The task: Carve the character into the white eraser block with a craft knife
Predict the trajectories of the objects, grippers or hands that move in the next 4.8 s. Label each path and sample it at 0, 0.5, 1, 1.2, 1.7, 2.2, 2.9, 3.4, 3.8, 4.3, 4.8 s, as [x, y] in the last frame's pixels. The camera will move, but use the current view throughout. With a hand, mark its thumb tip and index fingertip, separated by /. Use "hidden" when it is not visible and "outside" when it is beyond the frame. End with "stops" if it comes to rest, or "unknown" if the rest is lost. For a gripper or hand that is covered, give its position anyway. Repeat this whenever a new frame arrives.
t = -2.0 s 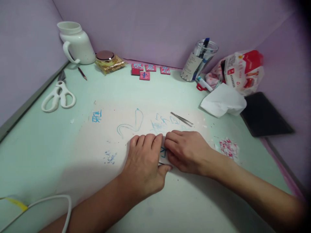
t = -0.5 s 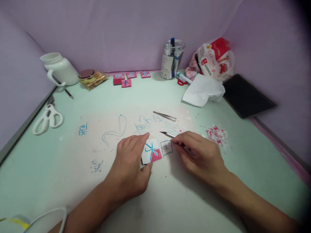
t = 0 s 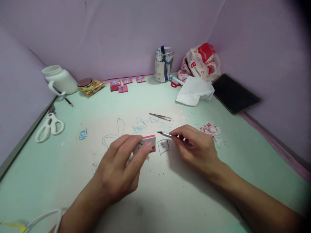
white and pink eraser block with blue character: [147, 144] [116, 128] [136, 136] [144, 151] [144, 154] [145, 155] [143, 163] [147, 158] [148, 156] [148, 158] [149, 154]
silver craft knife: [176, 138] [180, 141] [177, 140] [175, 139] [175, 138] [175, 139] [175, 139] [175, 137] [174, 148] [171, 148] [173, 144]
left hand: [137, 153]/[149, 142] [122, 134]/[100, 117] [136, 145]/[126, 125] [142, 159]/[144, 138] [144, 165]/[146, 138] [139, 168]/[143, 141] [146, 173]/[144, 149] [145, 165]/[148, 141] [145, 163]/[151, 143] [149, 164]/[149, 143] [149, 161]/[148, 144]
right hand: [176, 137]/[170, 136] outside/[123, 196] [176, 143]/[170, 137] [174, 140]/[173, 137] [175, 139]/[173, 139] [175, 139]/[173, 138] [175, 139]/[173, 138] [178, 136]/[173, 136] [172, 141]/[166, 142] [168, 146]/[166, 144] [170, 143]/[165, 139]

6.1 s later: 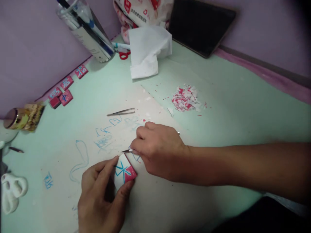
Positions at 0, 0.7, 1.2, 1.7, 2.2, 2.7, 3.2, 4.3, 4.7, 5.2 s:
left hand: [126, 174]/[118, 157] [126, 180]/[127, 163] [126, 183]/[133, 168] [126, 181]/[131, 170] [126, 181]/[131, 170] [128, 181]/[132, 170] [124, 180]/[126, 171] [117, 189]/[128, 171] stops
right hand: [141, 148]/[139, 152] [136, 147]/[139, 153] [138, 148]/[138, 153] [139, 150]/[137, 155] [137, 154]/[138, 157] [137, 154]/[137, 158] [145, 149]/[137, 153] [139, 149]/[135, 152] [136, 150]/[133, 153] [140, 149]/[135, 152]

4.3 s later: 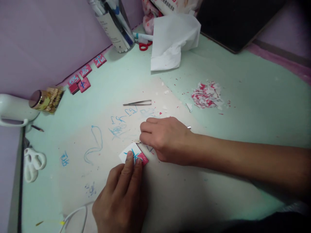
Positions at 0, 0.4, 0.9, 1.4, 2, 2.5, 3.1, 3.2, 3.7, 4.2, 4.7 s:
silver craft knife: [161, 136] [161, 137] [162, 136] [163, 137] [164, 139] [166, 144] [163, 140] [163, 140] [165, 137] stops

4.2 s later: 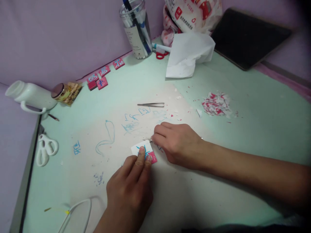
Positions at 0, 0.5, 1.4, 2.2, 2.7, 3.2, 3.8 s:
silver craft knife: [174, 139] [175, 140] [177, 148] [178, 154] [173, 138] [173, 141] [173, 143]
right hand: [163, 140]/[157, 144] [165, 143]/[159, 145] [170, 149]/[159, 149] [168, 150]/[161, 153] [160, 140]/[155, 142] [164, 140]/[157, 143] [159, 137]/[156, 139]

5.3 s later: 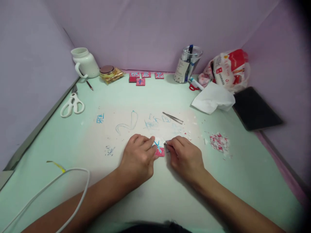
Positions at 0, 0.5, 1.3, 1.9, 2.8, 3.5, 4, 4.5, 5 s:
silver craft knife: [180, 153] [179, 153] [180, 156] [179, 154] [181, 157] [180, 155] [181, 158] [189, 155] [194, 149]
left hand: [155, 152]/[157, 150] [155, 150]/[158, 150] [155, 151]/[158, 150] [154, 151]/[158, 150] [155, 151]/[158, 150] [155, 151]/[159, 150] [156, 152]/[160, 151] [156, 154]/[160, 150] [166, 144]/[153, 149]
right hand: [171, 145]/[167, 146] [172, 145]/[167, 147] [174, 149]/[169, 151] [175, 147]/[167, 149] [177, 151]/[170, 152] [172, 146]/[167, 149] [173, 150]/[169, 153] [185, 152]/[180, 153] [186, 144]/[183, 145]

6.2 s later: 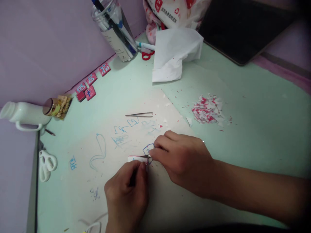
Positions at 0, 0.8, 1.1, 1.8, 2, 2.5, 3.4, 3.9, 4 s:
white and pink eraser block with blue character: [138, 167] [138, 167] [138, 167] [139, 171] [140, 171] [136, 180] [125, 169] [113, 161] [110, 158]
silver craft knife: [171, 149] [168, 149] [172, 153] [175, 151] [176, 151] [171, 151] [165, 155] [163, 189] [162, 217]
left hand: [142, 164]/[145, 168] [141, 165]/[145, 171] [141, 165]/[145, 173] [138, 164]/[141, 176] [133, 160]/[134, 169] [133, 183]/[136, 170] [132, 171]/[122, 155] [119, 161]/[112, 155] [115, 157]/[109, 151]
right hand: [161, 153]/[159, 160] [160, 156]/[158, 162] [164, 158]/[162, 165] [168, 162]/[164, 166] [163, 163]/[162, 167] [162, 150]/[155, 151] [160, 153]/[150, 155] [158, 186]/[145, 189] [154, 215]/[149, 213]

